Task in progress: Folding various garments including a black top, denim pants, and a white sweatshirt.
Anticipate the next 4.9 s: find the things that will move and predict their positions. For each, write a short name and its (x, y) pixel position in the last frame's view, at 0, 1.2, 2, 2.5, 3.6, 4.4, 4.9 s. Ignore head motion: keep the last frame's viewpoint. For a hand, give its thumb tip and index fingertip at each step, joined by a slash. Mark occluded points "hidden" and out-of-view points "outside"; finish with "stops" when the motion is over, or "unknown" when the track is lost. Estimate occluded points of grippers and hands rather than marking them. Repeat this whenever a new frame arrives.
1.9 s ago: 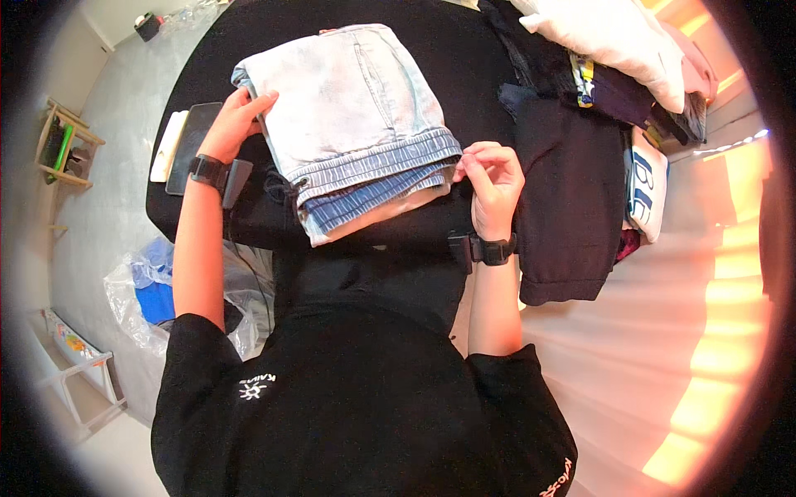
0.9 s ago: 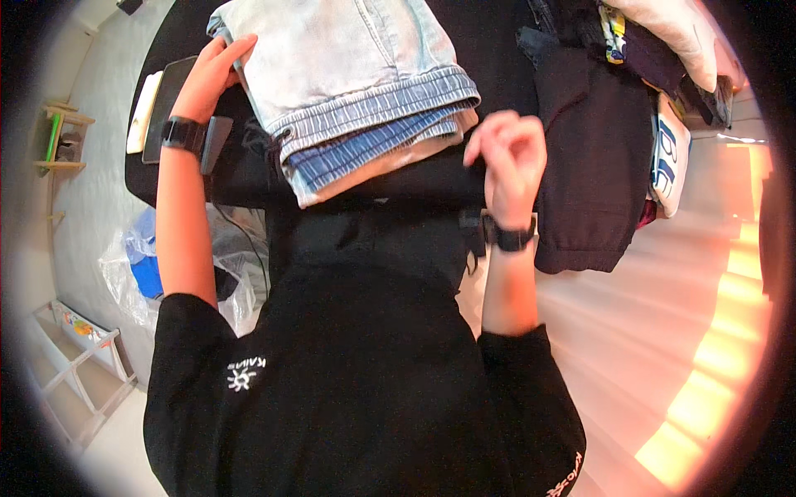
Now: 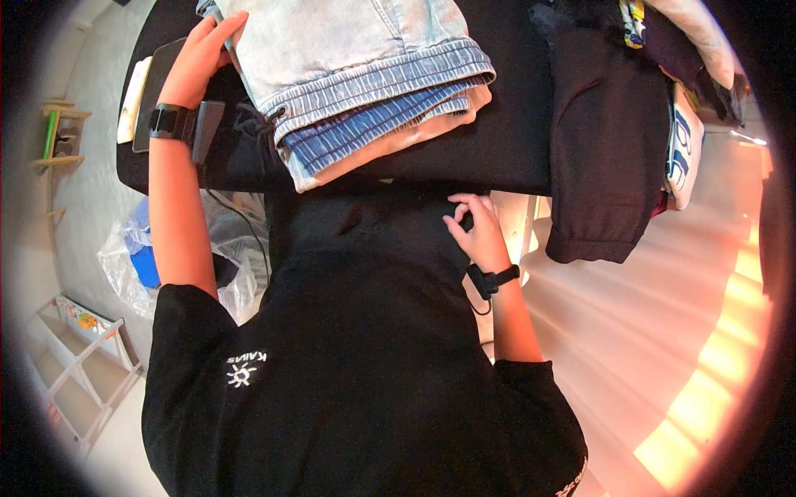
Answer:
light blue denim cargo pants: (352, 65) (352, 65) (352, 65) (352, 65) (352, 65) (336, 17) outside
left hand: (234, 19)/(244, 19) (238, 17)/(246, 15) (237, 18)/(245, 20) (242, 17)/(248, 18) (247, 18)/(250, 25) (255, 20)/(252, 0) outside
right hand: (450, 227)/(454, 199) (484, 213)/(499, 188) (405, 210)/(396, 198) (355, 219)/(340, 201) (360, 239)/(356, 228) (377, 132)/(355, 83) (345, 118)/(329, 73)

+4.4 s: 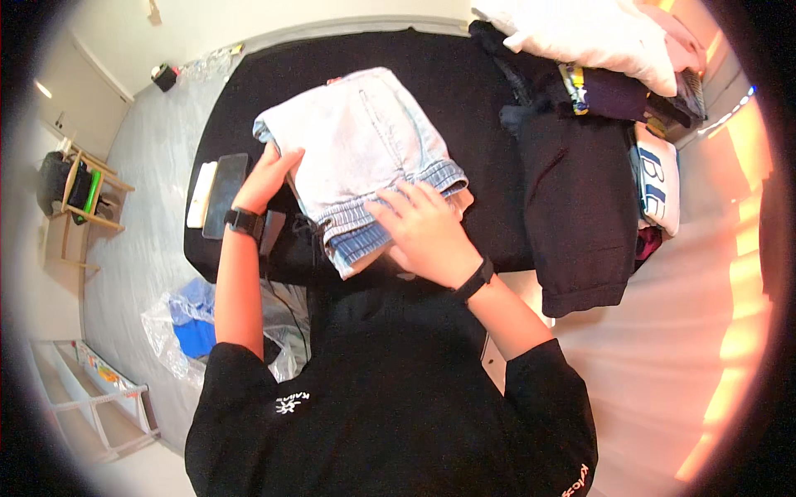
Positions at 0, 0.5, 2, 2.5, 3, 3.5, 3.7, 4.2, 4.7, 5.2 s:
light blue denim cargo pants: (358, 152) (355, 135) (348, 180) (348, 134) (349, 144) (342, 142) (344, 149) (356, 172) (357, 175) (359, 179)
left hand: (300, 150)/(294, 130) (303, 107)/(302, 84) (291, 104)/(292, 93) (265, 13)/(259, 11) (312, 113)/(303, 103) (309, 124)/(297, 102) (309, 138)/(298, 113) (289, 188)/(288, 177) (297, 158)/(285, 136) (284, 136)/(280, 123)
right hand: (395, 239)/(376, 204) (371, 230)/(359, 200) (431, 194)/(429, 148) (422, 10)/outside (385, 129)/(383, 116) (363, 151)/(372, 130) (383, 146)/(403, 128) (438, 305)/(428, 298) (440, 326)/(436, 317) (440, 232)/(450, 231)

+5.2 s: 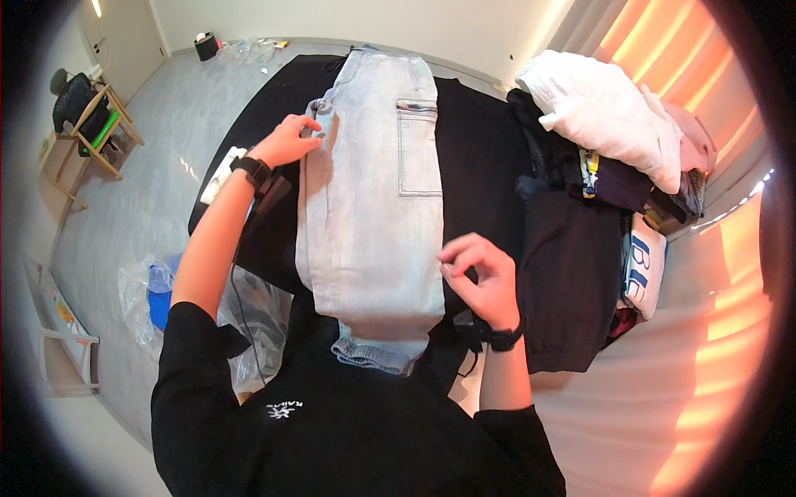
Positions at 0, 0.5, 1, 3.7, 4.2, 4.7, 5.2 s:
light blue denim cargo pants: (373, 205) (375, 196) (373, 178) (374, 198) (382, 194) (387, 178) (388, 182)
left hand: (317, 144)/(316, 130) (337, 104)/(325, 91) (336, 121)/(331, 97) (332, 241)/(315, 254) (234, 153)/(251, 147) (195, 218)/(189, 197) (229, 326)/(233, 308)
right hand: (446, 271)/(455, 273) (443, 130)/(445, 116) (411, 94)/(417, 96) (434, 250)/(447, 229) (477, 244)/(484, 232) (532, 301)/(559, 278) (454, 353)/(468, 334)

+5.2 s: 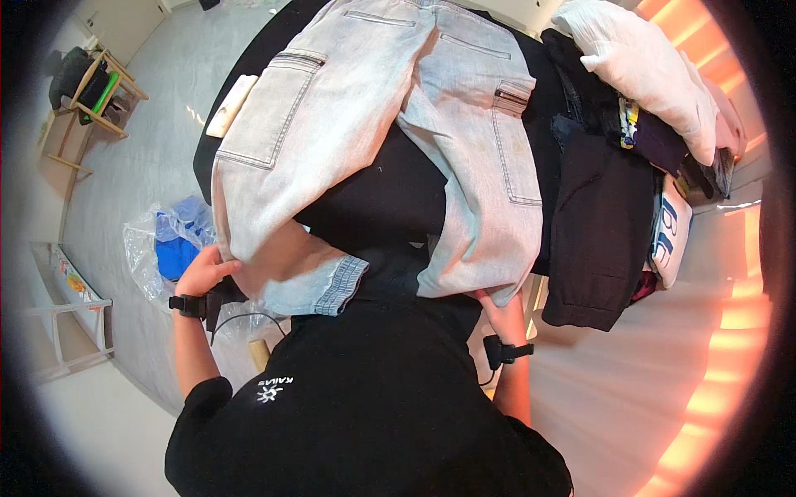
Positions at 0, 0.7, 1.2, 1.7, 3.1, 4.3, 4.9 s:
light blue denim cargo pants: (410, 109) (405, 104) (406, 103) (409, 103) (405, 84) (431, 90) (433, 94)
left hand: (239, 270)/(243, 251) (226, 274)/(240, 253) (266, 287)/(269, 276) (269, 279)/(268, 276) (329, 128)/(319, 117) (406, 135)/(411, 131) (419, 147)/(420, 141)
right hand: (476, 295)/(491, 275) (524, 309)/(525, 294) (478, 335)/(488, 310) (517, 345)/(514, 320) (553, 306)/(550, 298) (541, 308)/(535, 300) (526, 297)/(518, 290)

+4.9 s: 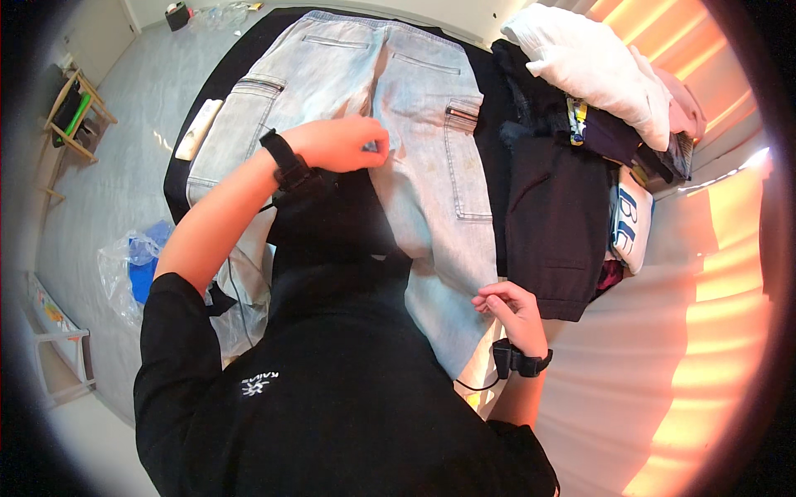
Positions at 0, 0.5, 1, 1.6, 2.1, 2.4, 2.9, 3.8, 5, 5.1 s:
light blue denim cargo pants: (386, 112) (368, 123) (365, 118) (353, 117) (352, 120) (358, 120) (353, 120) (356, 145) (362, 105) (359, 96)
left hand: (376, 163)/(377, 158) (330, 147)/(331, 146) (251, 273)/(227, 263) (230, 266)/(234, 250) (229, 318)/(231, 306) (242, 337)/(241, 326) (208, 301)/(209, 300) (296, 42)/(280, 44) (316, 132)/(310, 119) (290, 161)/(290, 143)
right hand: (490, 298)/(481, 293) (469, 308)/(462, 303) (415, 301)/(409, 296) (376, 283)/(368, 275) unknown

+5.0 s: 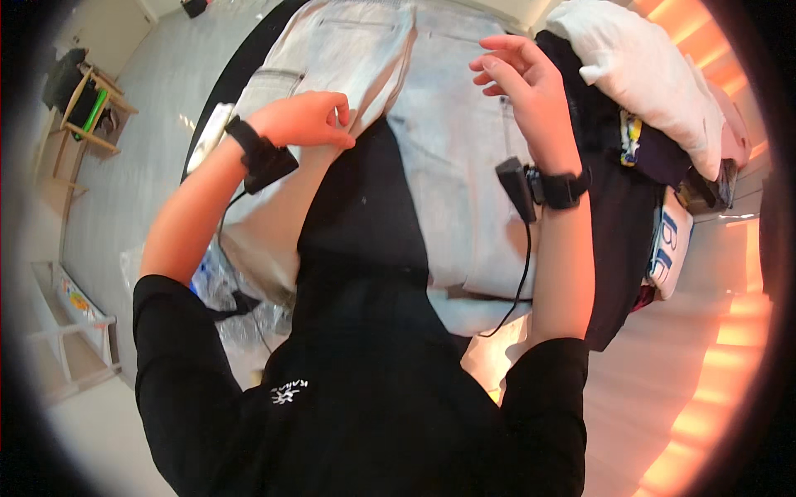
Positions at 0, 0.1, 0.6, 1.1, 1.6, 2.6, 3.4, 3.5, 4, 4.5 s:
light blue denim cargo pants: (396, 106) (391, 97) (399, 105) (394, 100) (388, 112) (398, 108) (393, 107) (393, 106) (383, 97) (382, 98)
left hand: (343, 139)/(336, 122) (314, 172)/(314, 151) (296, 253)/(278, 249) (280, 254)/(270, 262) (236, 235)/(222, 254) (257, 246)/(262, 238) (252, 313)/(250, 303) (254, 321)/(251, 311) (261, 333)/(257, 324) (263, 331)/(262, 319)
right hand: (484, 66)/(479, 51) (419, 150)/(412, 132) (340, 183)/(347, 153) (317, 174)/(311, 166) (334, 162)/(318, 165) (318, 258)/(307, 214) (303, 323)/(296, 296) (302, 322)/(297, 298) (362, 297)/(355, 286) (493, 305)/(498, 296)

